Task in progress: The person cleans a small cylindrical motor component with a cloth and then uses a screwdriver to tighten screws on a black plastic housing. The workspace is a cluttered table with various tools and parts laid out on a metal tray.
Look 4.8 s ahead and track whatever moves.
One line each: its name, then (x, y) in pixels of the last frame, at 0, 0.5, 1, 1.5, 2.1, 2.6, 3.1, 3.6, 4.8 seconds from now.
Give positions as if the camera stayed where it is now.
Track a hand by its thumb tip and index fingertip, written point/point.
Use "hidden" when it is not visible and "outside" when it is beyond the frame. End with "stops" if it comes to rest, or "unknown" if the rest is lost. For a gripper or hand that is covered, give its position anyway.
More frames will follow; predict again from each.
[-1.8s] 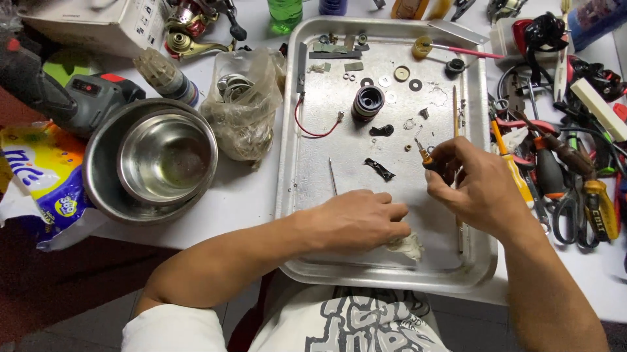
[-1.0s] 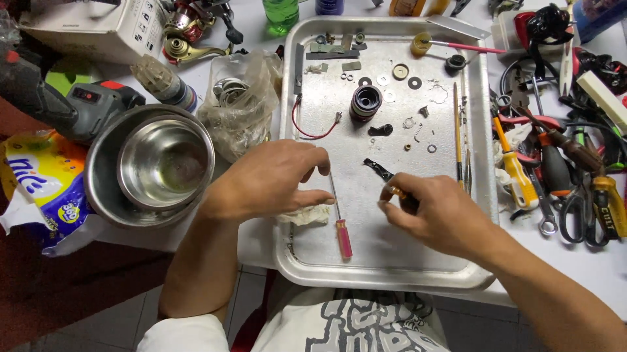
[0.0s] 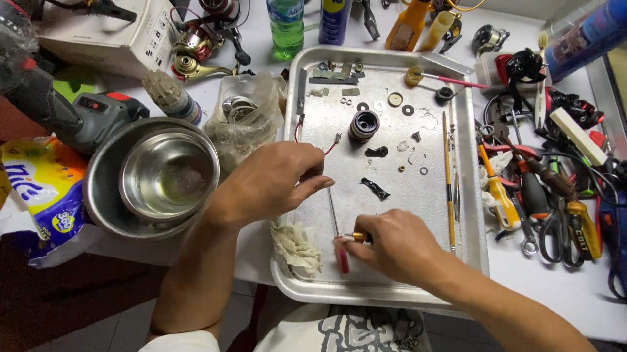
small black and orange screwdriver: (362, 237) (375, 230) (423, 206) (415, 181) (409, 197) (413, 195) (418, 205) (408, 201) (380, 230)
thin screwdriver with translucent red handle: (337, 238) (351, 223) (399, 201) (397, 197) (396, 201) (393, 206) (386, 207) (379, 180) (380, 188)
left hand: (328, 180)/(318, 176) (339, 155)/(324, 156) (396, 180)/(399, 178) (394, 171)/(393, 189) (389, 173)/(395, 191) (390, 179)/(391, 196) (391, 185)/(386, 197) (395, 190)/(390, 188) (386, 174)/(397, 191)
right hand: (348, 248)/(361, 245) (359, 242)/(371, 246) (397, 216)/(394, 213) (405, 184)/(401, 190) (392, 203)/(387, 196) (397, 202)/(397, 197) (395, 203)/(400, 208) (392, 201)/(387, 208) (373, 233)/(374, 223)

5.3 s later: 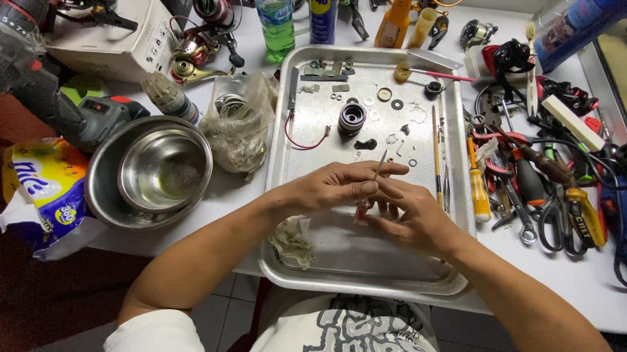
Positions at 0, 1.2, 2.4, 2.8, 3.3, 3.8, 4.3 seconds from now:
crumpled off-white cloth: (293, 242) (293, 242) (293, 242) (281, 236) (288, 239) stops
thin screwdriver with translucent red handle: (370, 189) (494, 176) hidden (489, 189) stops
left hand: (377, 191)/(401, 197) (365, 154)/(364, 157) (336, 130)/(327, 138) (280, 117)/(281, 119) (288, 118)/(285, 99) (315, 121)/(312, 119) (324, 126)/(315, 114)
right hand: (367, 219)/(365, 208) (488, 181)/(507, 190) (385, 213)/(377, 205) (299, 268)/(299, 244) (362, 197)/(362, 191) (475, 114)/(479, 111) (445, 128)/(449, 121)

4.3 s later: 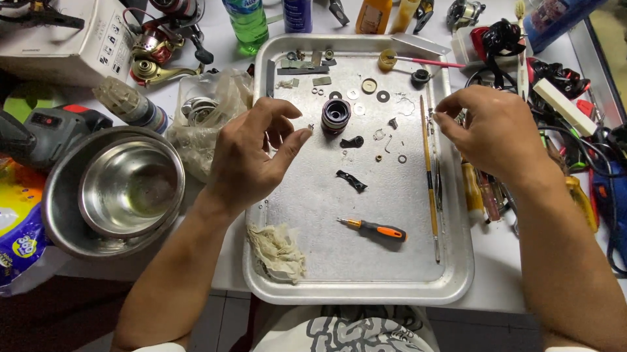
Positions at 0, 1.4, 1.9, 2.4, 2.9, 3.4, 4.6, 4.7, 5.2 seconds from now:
thin metal pin: hidden hidden hidden hidden hidden hidden (391, 149) (371, 166) (351, 175)
left hand: (306, 133)/(294, 120) (323, 153)/(309, 150) (322, 154)/(315, 146) (328, 159)/(319, 153) (325, 154)/(321, 151) (327, 158)/(317, 154) (349, 177)/(350, 176) (353, 179)/(362, 172) (348, 181)/(349, 185)
right hand: (436, 122)/(440, 115) (443, 111)/(453, 101) (445, 99)/(449, 81) (425, 117)/(429, 103) (432, 121)/(434, 111) (426, 121)/(431, 108) (392, 135)/(396, 134) (373, 154)/(375, 151) (362, 174)/(358, 166)

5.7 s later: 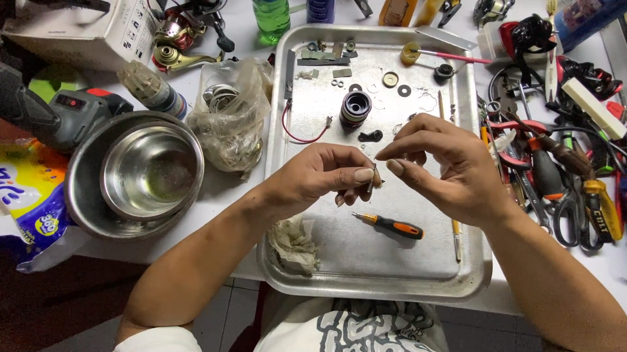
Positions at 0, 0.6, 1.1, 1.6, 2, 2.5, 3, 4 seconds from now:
crumpled off-white cloth: (293, 243) (293, 243) (293, 243) (293, 243) (293, 243) (301, 235) (346, 201) (332, 221)
thin metal pin: (374, 170) (377, 175) (437, 123) hidden hidden hidden hidden hidden
tiny cylindrical metal part: (377, 182) (381, 181) (364, 161) (346, 139) (331, 121) hidden hidden hidden
left hand: (369, 177)/(377, 183) (372, 180)/(375, 189) (368, 161)/(361, 165) (357, 141)/(352, 151) (323, 117)/(322, 127) (330, 132)/(327, 136) (341, 213)/(338, 196) outside
right hand: (390, 165)/(380, 158) (384, 174)/(378, 167) (444, 115)/(446, 108) (458, 124)/(448, 102) (385, 177)/(391, 160) (302, 261)/(314, 255) (350, 203)/(353, 200) (343, 206)/(354, 205)

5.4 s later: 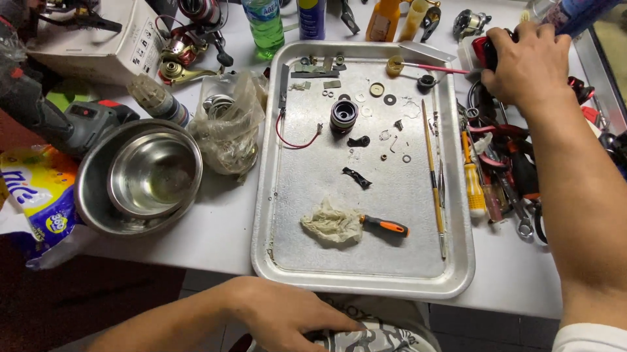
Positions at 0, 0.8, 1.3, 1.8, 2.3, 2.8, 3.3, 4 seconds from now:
black fishing reel body: (495, 49) (500, 20) (398, 90) (344, 158) (348, 182) (349, 188) (332, 152) (339, 158)
left hand: outside/(364, 334) (353, 141)/(364, 145) (332, 123)/(369, 113) (339, 173)/(364, 155) (353, 210)/(365, 172) (357, 215)/(371, 176) (349, 176)/(349, 135) (353, 179)/(357, 141)
right hand: (483, 72)/(495, 33) (496, 40)/outside (377, 106)/(374, 97) (348, 194)/(329, 182) (392, 191)/(412, 163) (390, 191)/(410, 161) (354, 246)/(340, 233) (499, 157)/(508, 160)

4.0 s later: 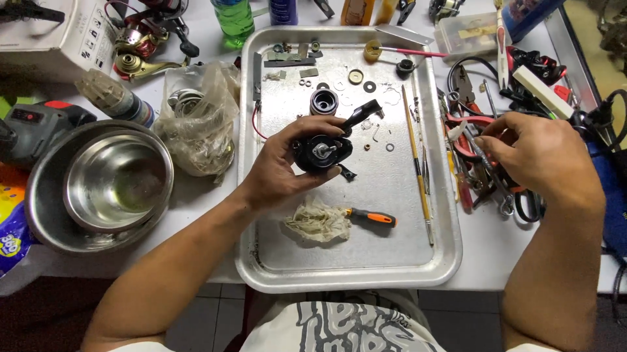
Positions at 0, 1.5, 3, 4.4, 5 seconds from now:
black fishing reel body: (321, 152) (324, 156) (326, 167) stops
yellow and white screwdriver: hidden (472, 170) (476, 121) (427, 140) (430, 149)
left hand: (337, 172)/(339, 132) (339, 181)/(340, 138) (338, 193)/(345, 157) (340, 194)/(347, 161) (342, 184)/(343, 154)
right hand: (480, 140)/(488, 142) (470, 174)/(460, 160) (455, 126)/(482, 86) (408, 153)/(436, 116) (426, 168)/(435, 132)

